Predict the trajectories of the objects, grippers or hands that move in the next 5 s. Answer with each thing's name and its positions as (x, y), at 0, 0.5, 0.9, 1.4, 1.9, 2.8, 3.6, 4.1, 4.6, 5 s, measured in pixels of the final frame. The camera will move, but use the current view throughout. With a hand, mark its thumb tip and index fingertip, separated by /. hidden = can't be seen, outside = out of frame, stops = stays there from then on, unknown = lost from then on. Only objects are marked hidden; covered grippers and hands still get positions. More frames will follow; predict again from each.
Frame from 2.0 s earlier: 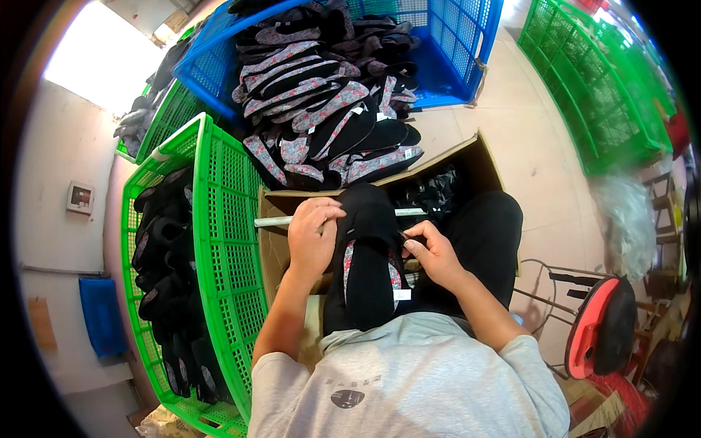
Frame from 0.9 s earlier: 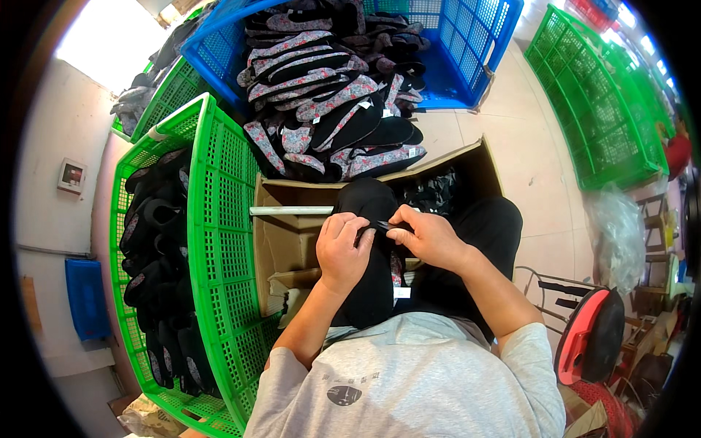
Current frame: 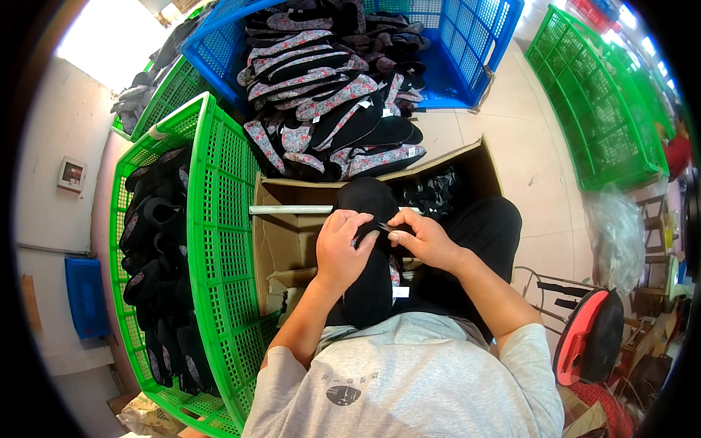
small black thread snips: (388, 228) (390, 233) (389, 228) (389, 227) (387, 222) (385, 221) (417, 257) (416, 258) (418, 257) (421, 255)
left hand: (372, 234)/(368, 220) (371, 228)/(373, 222) (370, 224)/(369, 220) (372, 221)/(369, 218) (370, 218)/(369, 217) (373, 215)/(372, 216) (381, 172)/(387, 169) (379, 237)/(383, 231) (328, 209)/(324, 209) (307, 224)/(308, 216)
right hand: (391, 237)/(394, 227) (394, 240)/(392, 234) (394, 237)/(396, 230) (391, 235)/(400, 225) (393, 231)/(400, 221) (390, 227)/(399, 217) (397, 270)/(403, 256) (397, 270)/(402, 257) (399, 270)/(404, 257) (403, 267)/(407, 254)

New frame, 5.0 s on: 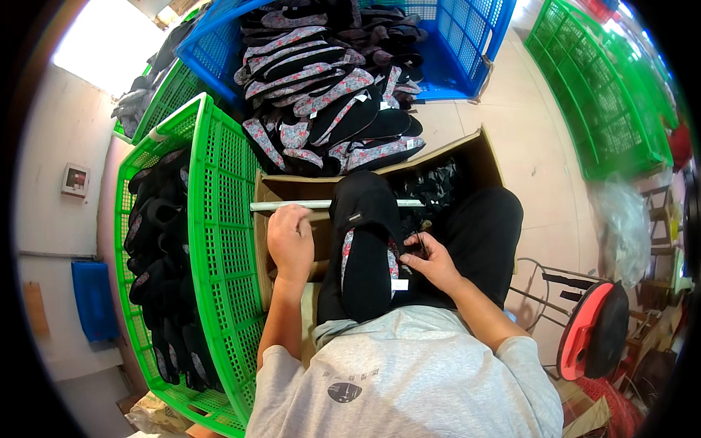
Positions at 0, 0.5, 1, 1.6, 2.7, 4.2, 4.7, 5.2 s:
black slipper with floral lining: (367, 256) (368, 258) (370, 254) (374, 254) (341, 218) (340, 241) (356, 250) (355, 250)
small black thread snips: (421, 247) (413, 249) (413, 249) (413, 248) (420, 242) (418, 242) (418, 236) (439, 217)
left hand: (305, 219)/(305, 211) (361, 236)/(351, 229) (357, 247)/(347, 244) (359, 241)/(347, 244) (328, 221)/(326, 219) (395, 241)/(393, 242) (400, 219)/(396, 221) (398, 211)/(398, 204)
right hand: (403, 259)/(406, 246) (393, 262)/(400, 246) (392, 264)/(398, 251) (395, 257)/(397, 249) (401, 256)/(400, 232) (397, 251)/(395, 240) (397, 243)/(397, 236) (419, 218)/(418, 222)

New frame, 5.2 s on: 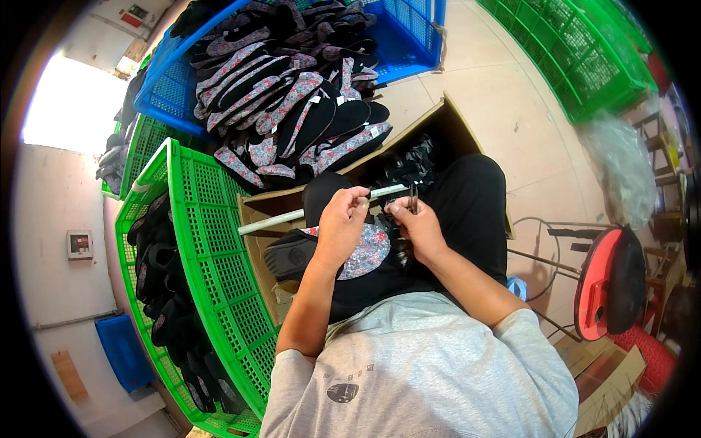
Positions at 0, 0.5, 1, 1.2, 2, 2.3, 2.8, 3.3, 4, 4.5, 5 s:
small black thread snips: (413, 200) (416, 197) (410, 212) (390, 228) (384, 224) (390, 213) (390, 207) (402, 203) (395, 229) (422, 213) (433, 203)
left hand: (368, 205)/(366, 198) (379, 222)/(377, 219) (373, 210)/(370, 209) (375, 209)/(371, 208) (372, 205)/(369, 206) (360, 196)/(364, 189) (356, 195)/(357, 191) (353, 195)/(355, 193) (357, 195)/(358, 192) (373, 205)/(374, 202) (390, 232)/(387, 227)
right hand: (392, 207)/(393, 210) (397, 201)/(394, 203) (403, 225)/(399, 226) (392, 233)/(390, 232) (385, 230)/(387, 232) (381, 223)/(382, 223) (375, 216)/(378, 221) (387, 208)/(387, 217) (385, 239)/(386, 233) (403, 218)/(407, 218) (412, 206)/(415, 208)

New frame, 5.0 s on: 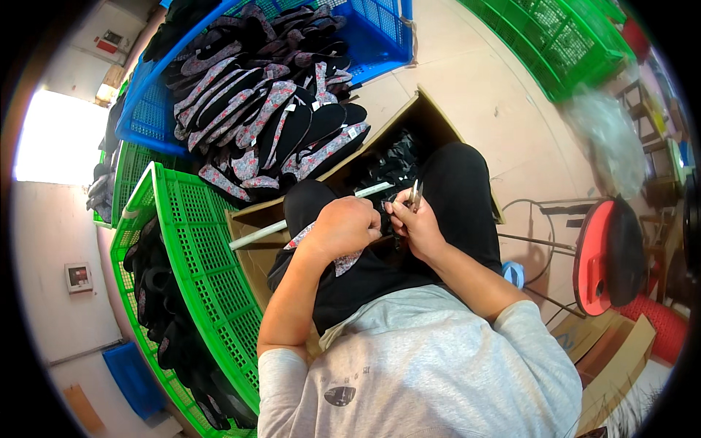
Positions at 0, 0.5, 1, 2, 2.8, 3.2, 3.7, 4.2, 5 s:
black slipper with floral lining: (323, 250) (323, 228) (327, 224) (333, 224) (337, 227) (336, 233) (308, 242) (367, 201) (336, 236)
small black thread snips: (415, 197) (419, 186) (354, 216) (355, 215) (375, 211) (383, 215) (385, 234) (426, 195) hidden
left hand: (376, 231)/(372, 226) (347, 197)/(346, 196) (349, 185)/(348, 185) (354, 181)/(352, 181) (338, 165)/(343, 161) (313, 243)/(309, 233) (304, 267)/(295, 246) (363, 204)/(360, 194) (324, 257)/(327, 258)
right hand: (394, 203)/(398, 204) (402, 188)/(399, 193) (360, 221)/(351, 227) (353, 218)/(351, 218) (353, 220)/(354, 210) (363, 228)/(363, 214) (373, 249)/(367, 236) (421, 222)/(422, 184) (350, 275)/(342, 255)

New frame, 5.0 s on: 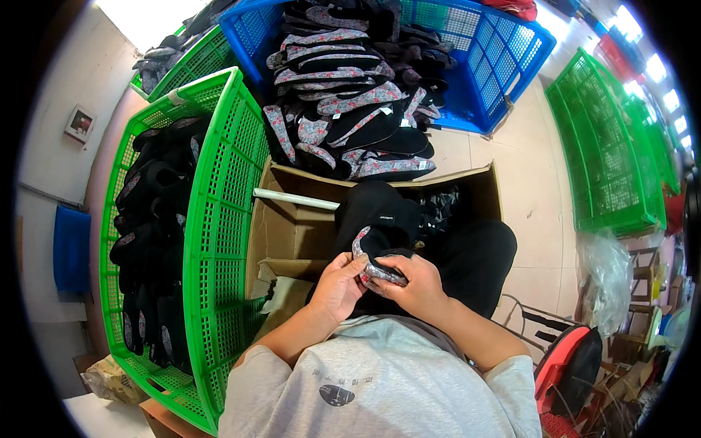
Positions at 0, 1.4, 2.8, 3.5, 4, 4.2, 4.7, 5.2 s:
black slipper with floral lining: (383, 243) (374, 222) (377, 230) (371, 228) (378, 234) (379, 231) (366, 248) (360, 258)
small black thread snips: hidden (388, 207) (407, 223) (394, 224) (407, 231) (418, 236) (426, 252) (426, 271)
left hand: (362, 255)/(360, 256) (364, 248)/(352, 245) (361, 237)/(362, 219) (347, 200)/(344, 198) (343, 220)/(344, 218) (341, 211)/(346, 205) (315, 215)/(333, 178) (319, 206)/(320, 202)
right hand: (378, 282)/(383, 262) (365, 211)/(371, 212) (407, 236)/(401, 212) (399, 237)/(390, 213) (408, 243)/(398, 223) (412, 246)/(403, 228) (413, 268)/(402, 251) (413, 277)/(402, 261)

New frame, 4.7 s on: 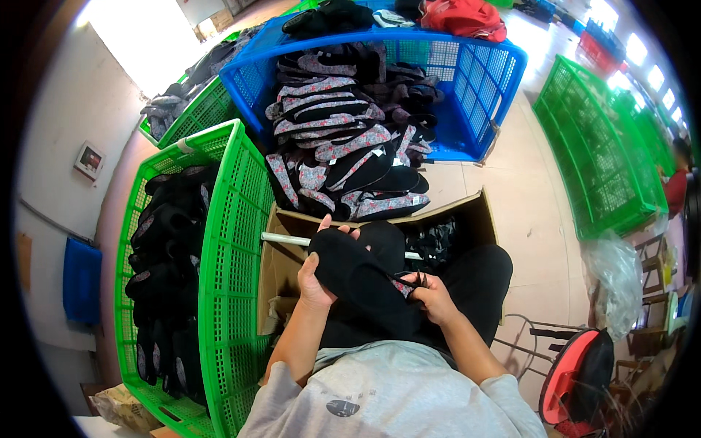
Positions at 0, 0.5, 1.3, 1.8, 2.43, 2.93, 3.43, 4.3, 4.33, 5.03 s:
black slipper with floral lining: (361, 279) (359, 289) (371, 281) (388, 268) (302, 237) (173, 291) (175, 282) stops
small black thread snips: (421, 280) (419, 297) (435, 273) (455, 265) (447, 269) (434, 271) (439, 278) (435, 285) (435, 284) (504, 255)
left hand: (315, 253)/(330, 220) (320, 246)/(321, 242) (314, 243)/(311, 240) (329, 245)/(336, 235) (234, 250)/(235, 239) (190, 298)/(177, 289) (220, 236)/(204, 229) (206, 259)/(197, 249) (206, 260)/(197, 250) (291, 210)/(273, 195)
right hand: (410, 296)/(398, 281) (407, 303)/(396, 290) (429, 270)/(426, 261) (446, 258)/(437, 258) (440, 263)/(434, 260) (432, 269)/(428, 265) (430, 280)/(427, 275) (423, 286)/(420, 281) (424, 286)/(421, 281) (497, 250)/(499, 241)

